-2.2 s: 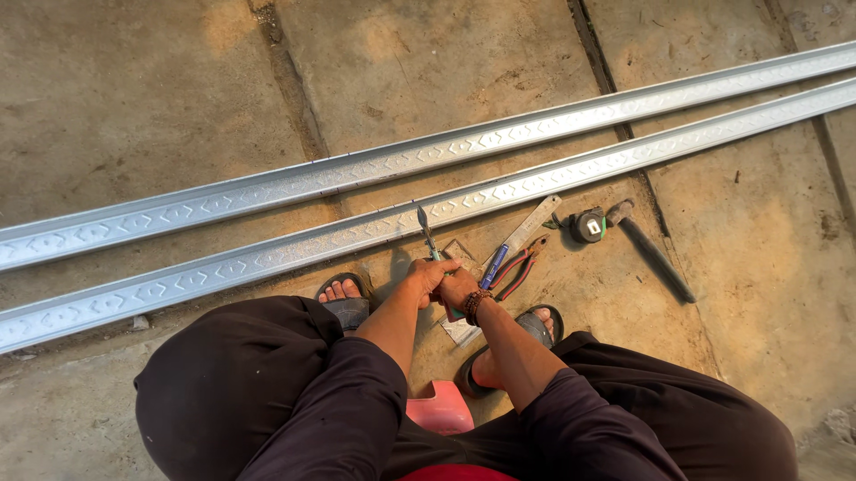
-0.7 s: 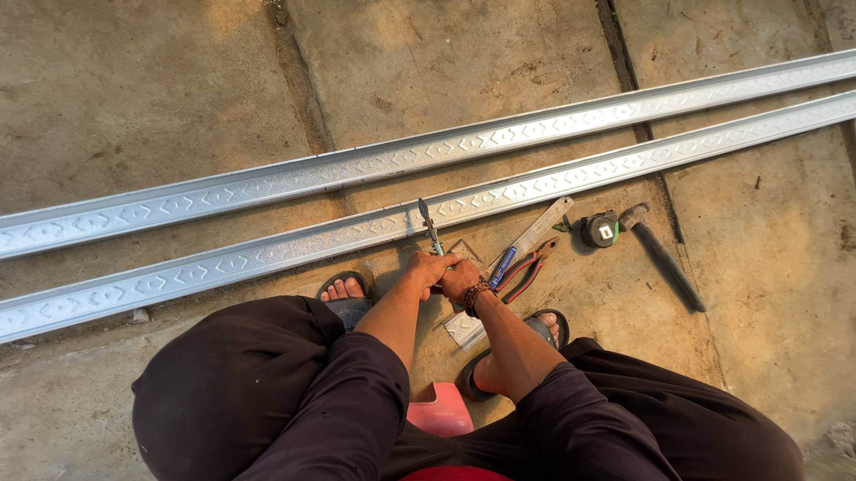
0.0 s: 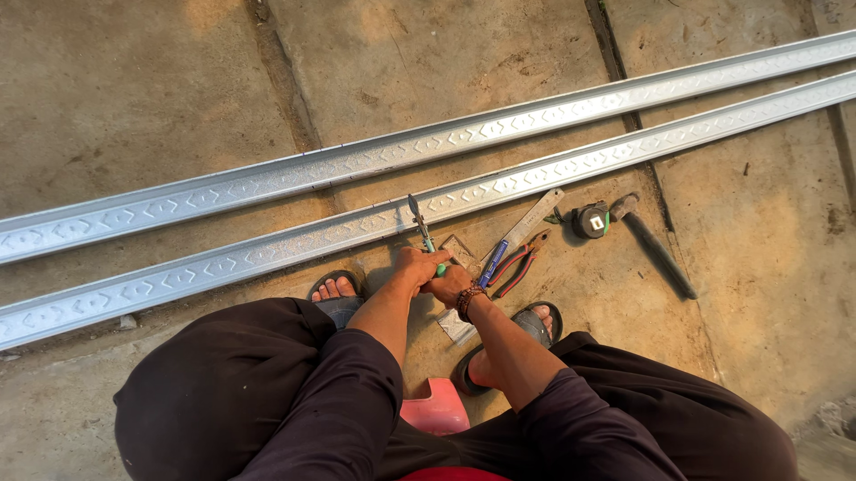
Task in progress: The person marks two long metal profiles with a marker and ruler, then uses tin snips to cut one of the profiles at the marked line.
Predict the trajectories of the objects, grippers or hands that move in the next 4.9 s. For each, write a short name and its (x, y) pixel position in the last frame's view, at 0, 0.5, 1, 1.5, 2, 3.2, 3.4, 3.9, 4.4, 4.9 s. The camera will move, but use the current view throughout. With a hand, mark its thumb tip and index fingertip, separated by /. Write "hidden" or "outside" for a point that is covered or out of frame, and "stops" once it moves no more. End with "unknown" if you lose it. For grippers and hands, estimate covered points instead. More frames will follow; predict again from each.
tin snips with pink and green handles: (428, 243) (425, 243) (427, 244) (426, 244) (430, 243) (412, 255) (406, 253) (428, 246) stops
left hand: (456, 247)/(438, 266) (454, 249)/(434, 270) (459, 250)/(443, 269) (458, 252)/(441, 268) (462, 252)/(445, 269) (441, 264)/(428, 276) (431, 265)/(413, 275) (454, 257)/(442, 270) (456, 254)/(443, 267) (459, 250)/(449, 264)
right hand: (417, 286)/(440, 292) (416, 279)/(440, 275) (425, 283)/(444, 275) (422, 281)/(444, 282) (428, 289)/(447, 287) (416, 294)/(419, 301) (409, 293)/(416, 296) (428, 284)/(432, 298) (429, 273)/(434, 289) (427, 280)/(446, 285)

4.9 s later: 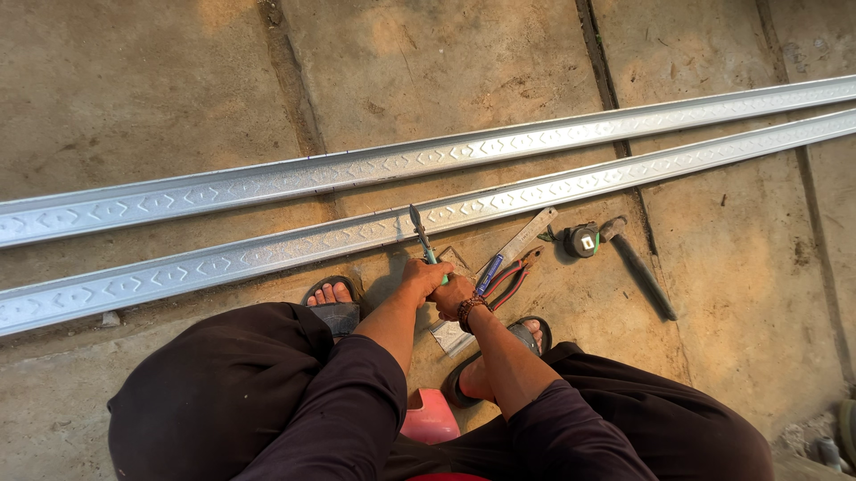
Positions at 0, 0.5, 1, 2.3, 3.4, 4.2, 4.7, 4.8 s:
tin snips with pink and green handles: (429, 253) (428, 252) (424, 256) (395, 259) stops
left hand: (456, 262)/(445, 275) (455, 264)/(442, 275) (454, 272)/(440, 283) (420, 270)/(410, 283) (417, 274)/(406, 285) stops
right hand: (422, 290)/(440, 296) (422, 287)/(444, 291) (425, 297)/(430, 310) (403, 297)/(405, 312) (396, 291)/(402, 312) stops

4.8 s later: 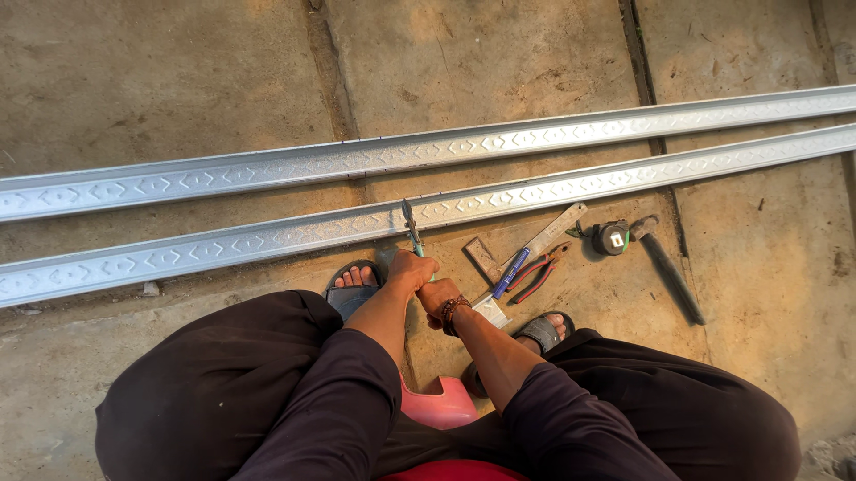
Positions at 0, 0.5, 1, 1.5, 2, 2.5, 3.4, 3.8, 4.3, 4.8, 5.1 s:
tin snips with pink and green handles: (417, 246) (439, 245) (461, 171) (432, 148) (482, 182) (440, 206) (418, 200) (424, 181) (415, 187) stops
left hand: (436, 265)/(425, 273) (462, 262)/(449, 276) (468, 170)/(427, 174) (415, 130)/(392, 145) (442, 182)/(457, 121) (467, 225)/(437, 106) (454, 165)/(427, 126) (458, 162)/(435, 103) (446, 167)/(421, 115) (441, 163)/(415, 116) (441, 161)/(415, 118)
right hand: (418, 283)/(425, 303) (438, 297)/(438, 303) (484, 199)/(476, 175) (438, 221)/(434, 192) (503, 134)/(494, 140) (434, 144)/(429, 158) (439, 174)/(422, 165) (406, 175)/(413, 131) (399, 171)/(405, 142) (397, 164)/(398, 149) (399, 163)/(400, 160)

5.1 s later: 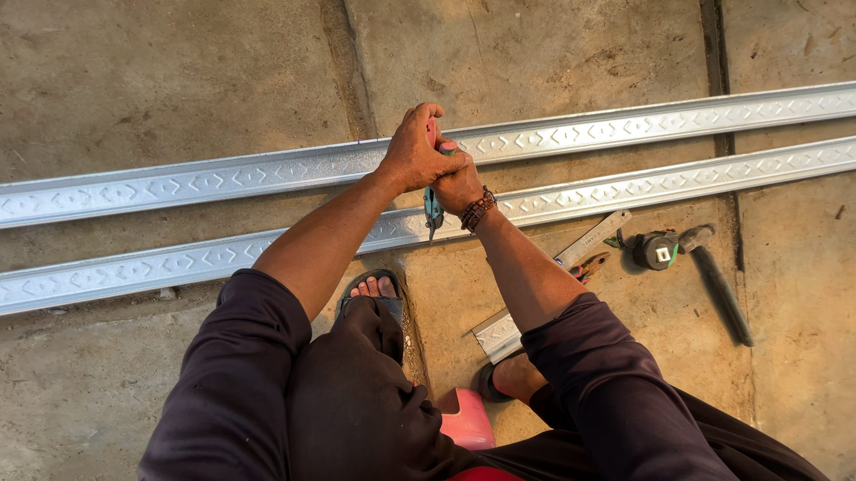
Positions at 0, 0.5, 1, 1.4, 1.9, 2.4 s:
left hand: (468, 166)/(441, 113) (467, 162)/(438, 111) (465, 159)/(437, 110) (465, 156)/(438, 113) (468, 153)/(443, 122) (458, 148)/(426, 135)

